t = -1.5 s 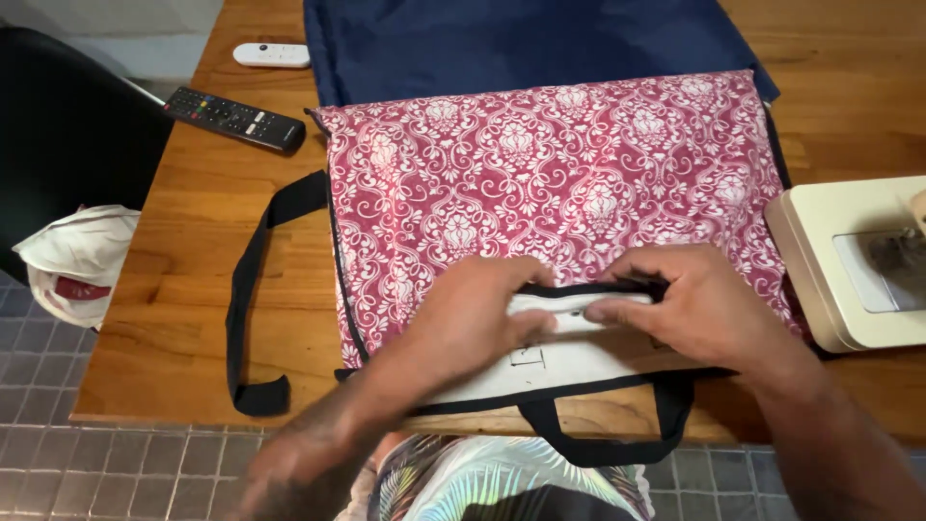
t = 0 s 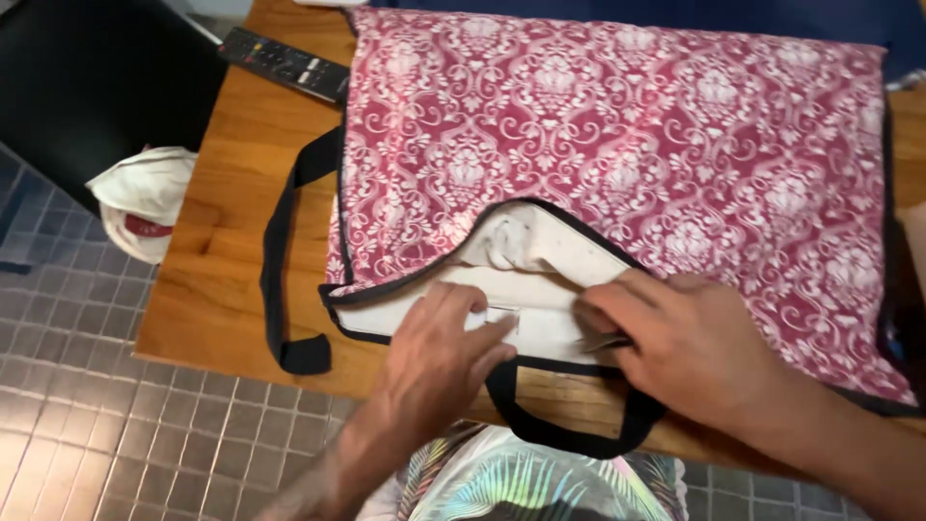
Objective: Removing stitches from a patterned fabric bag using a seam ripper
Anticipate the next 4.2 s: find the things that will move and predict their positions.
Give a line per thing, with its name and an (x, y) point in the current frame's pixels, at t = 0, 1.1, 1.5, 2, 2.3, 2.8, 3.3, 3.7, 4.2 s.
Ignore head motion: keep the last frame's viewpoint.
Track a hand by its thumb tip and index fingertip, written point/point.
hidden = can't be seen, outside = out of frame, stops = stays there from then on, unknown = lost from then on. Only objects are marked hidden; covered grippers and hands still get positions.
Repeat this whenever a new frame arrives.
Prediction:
pink and white patterned fabric bag: (608, 195) (624, 171) (629, 222) (593, 226) (579, 236) (561, 248) (552, 256) stops
blue-handled thread snips: (611, 342) outside (777, 173) (576, 252) (691, 246) (661, 413) (647, 405) (649, 407) (684, 425)
left hand: (510, 347)/(513, 317) (489, 313)/(419, 310) (555, 368)/(533, 342) (609, 357)/(659, 349) (614, 357)/(666, 342) (594, 380)/(608, 310) (547, 396)/(575, 389) (531, 398)/(571, 390) (552, 415)/(569, 384)
right hand: (621, 334)/(588, 308) (821, 90)/(842, 73) (745, 111)/(732, 92) (555, 269)/(539, 255) (683, 267)/(647, 204) (640, 420)/(647, 364) (623, 415)/(624, 366) (622, 411)/(625, 372) (652, 439)/(663, 372)

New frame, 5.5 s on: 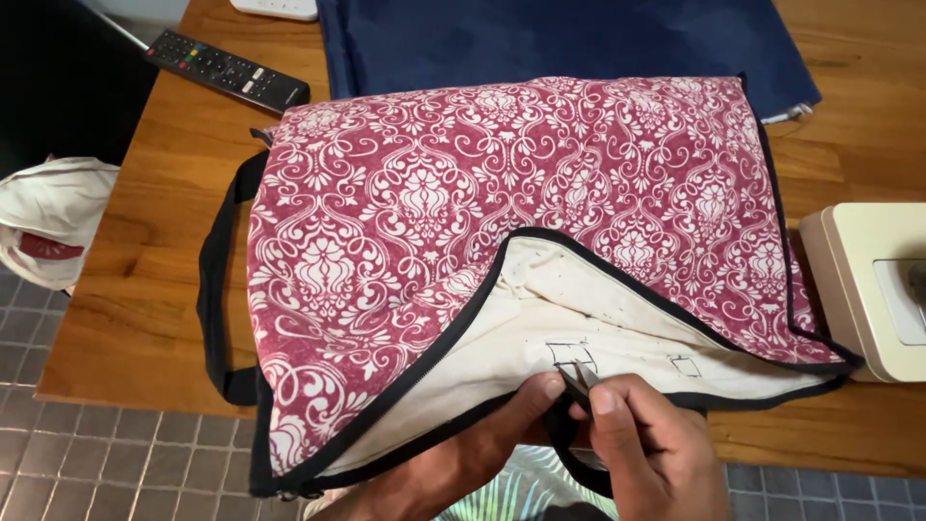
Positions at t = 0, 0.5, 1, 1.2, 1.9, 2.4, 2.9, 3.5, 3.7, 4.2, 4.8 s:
blue-handled thread snips: (586, 391) (589, 391) (590, 393) (590, 393) (579, 397) (587, 416) (580, 411) (614, 392) (614, 381) (602, 380) (598, 379)
left hand: (549, 376)/(546, 326) (549, 388)/(539, 350) (546, 398)/(542, 363) (551, 386)/(551, 377) (548, 402)/(549, 375) (546, 419)/(544, 383) (552, 408)/(548, 381) (583, 390)/(621, 345) (516, 340)/(540, 297) (527, 357)/(536, 316) (512, 376)/(557, 381)
right hand: (603, 394)/(584, 428) (608, 390)/(590, 436) (607, 392)/(592, 435) (606, 394)/(585, 430) (588, 407)/(594, 386) (597, 415)/(577, 398) (588, 402)/(564, 424) (619, 415)/(602, 363) (618, 405)/(609, 360) (600, 395)/(594, 353) (603, 394)/(590, 354)

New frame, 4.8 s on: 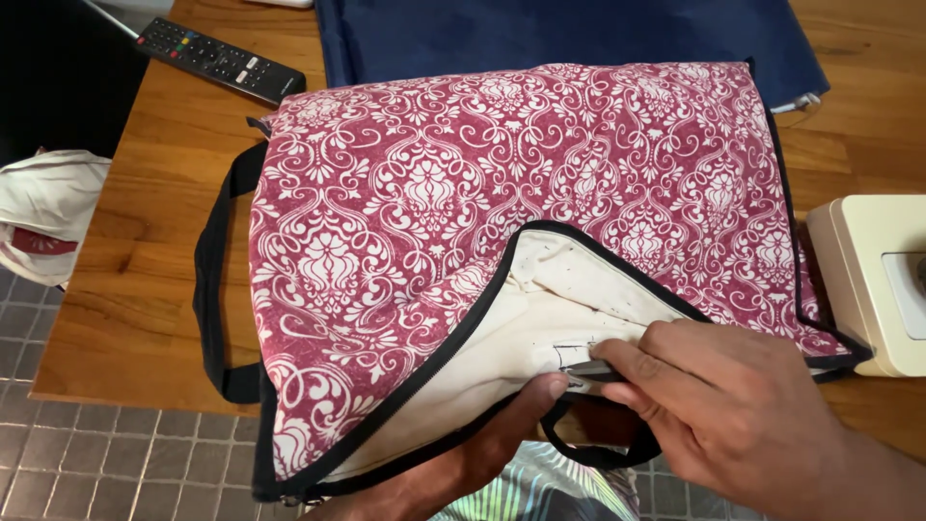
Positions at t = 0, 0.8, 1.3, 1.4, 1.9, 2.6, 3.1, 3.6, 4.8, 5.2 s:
blue-handled thread snips: (603, 373) (604, 373) (606, 373) (607, 372) (609, 369) (603, 369) (600, 373) (601, 372) (646, 349) (616, 423)
left hand: (516, 371)/(562, 376) (543, 357)/(592, 363) (549, 371)/(556, 325) (553, 374)/(566, 329) (553, 370)/(563, 318) (546, 377)/(551, 323) (545, 377)/(566, 321) (550, 374)/(567, 319) (537, 383)/(555, 349) (528, 438)/(531, 428)
right hand: (608, 389)/(595, 349) (608, 391)/(597, 351) (607, 385)/(600, 349) (606, 381)/(602, 349) (613, 389)/(607, 350) (604, 390)/(593, 352) (609, 389)/(586, 359) (607, 389)/(596, 355) (606, 366)/(590, 340) (586, 431)/(576, 368)

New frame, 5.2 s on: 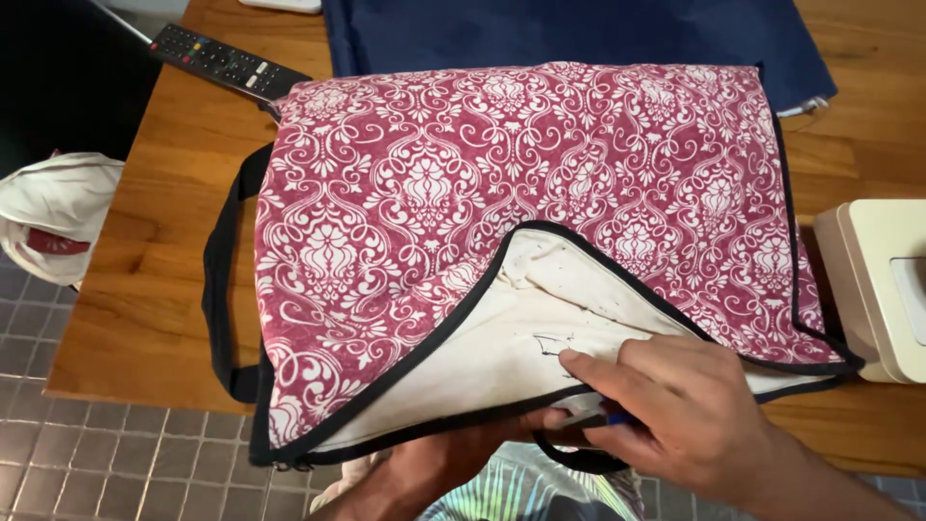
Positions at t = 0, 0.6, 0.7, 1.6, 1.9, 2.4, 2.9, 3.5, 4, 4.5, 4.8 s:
pink and white patterned fabric bag: (528, 246) (538, 236) (538, 239) (546, 233) (544, 231) (552, 223) (552, 210) (549, 208) (543, 206) stops
blue-handled thread snips: (608, 415) (613, 294) (613, 295) (630, 301) (618, 292) (576, 291) (565, 273) (631, 305) (596, 278) (594, 295) (588, 294)
left hand: (524, 427)/(528, 418) (552, 367)/(543, 351) (550, 369)/(538, 350) (591, 365)/(582, 327) (571, 354)/(579, 328) (566, 341)/(563, 324) (529, 325)/(523, 315) (522, 323)/(506, 311) (523, 334)/(520, 313) stops
right hand: (578, 422)/(571, 360) (585, 309)/(582, 333) (585, 311)/(586, 339) (598, 322)/(594, 340) (595, 316)/(590, 331) (562, 316)/(572, 333) (585, 288)/(565, 290) (588, 339)/(585, 324) (597, 281)/(567, 274) (590, 305)/(556, 306) (582, 304)/(553, 307)

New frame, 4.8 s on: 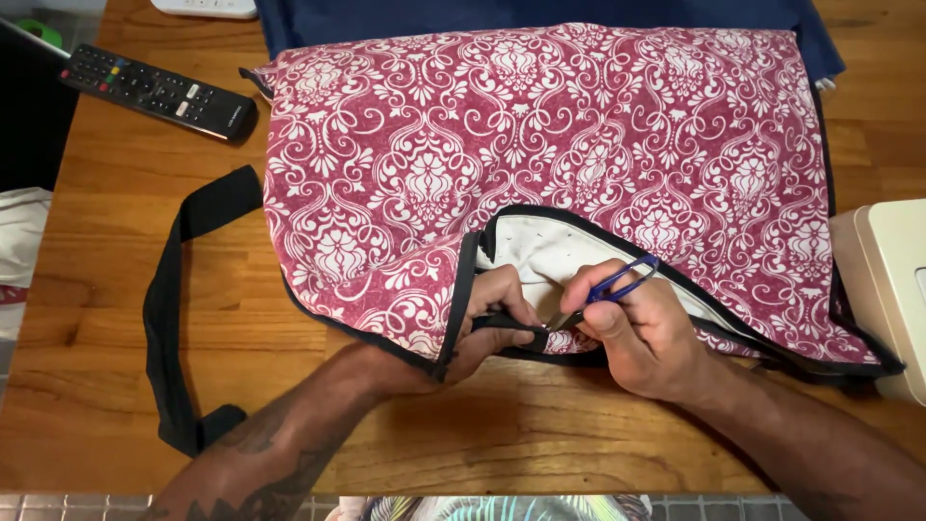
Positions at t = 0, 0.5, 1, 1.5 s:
left hand: (531, 327)/(528, 316) (532, 330)/(534, 319) (525, 340)/(526, 333) (521, 338)/(527, 337)
right hand: (595, 304)/(564, 305) (603, 293)/(565, 300) (596, 314)/(560, 318) (588, 323)/(561, 323)

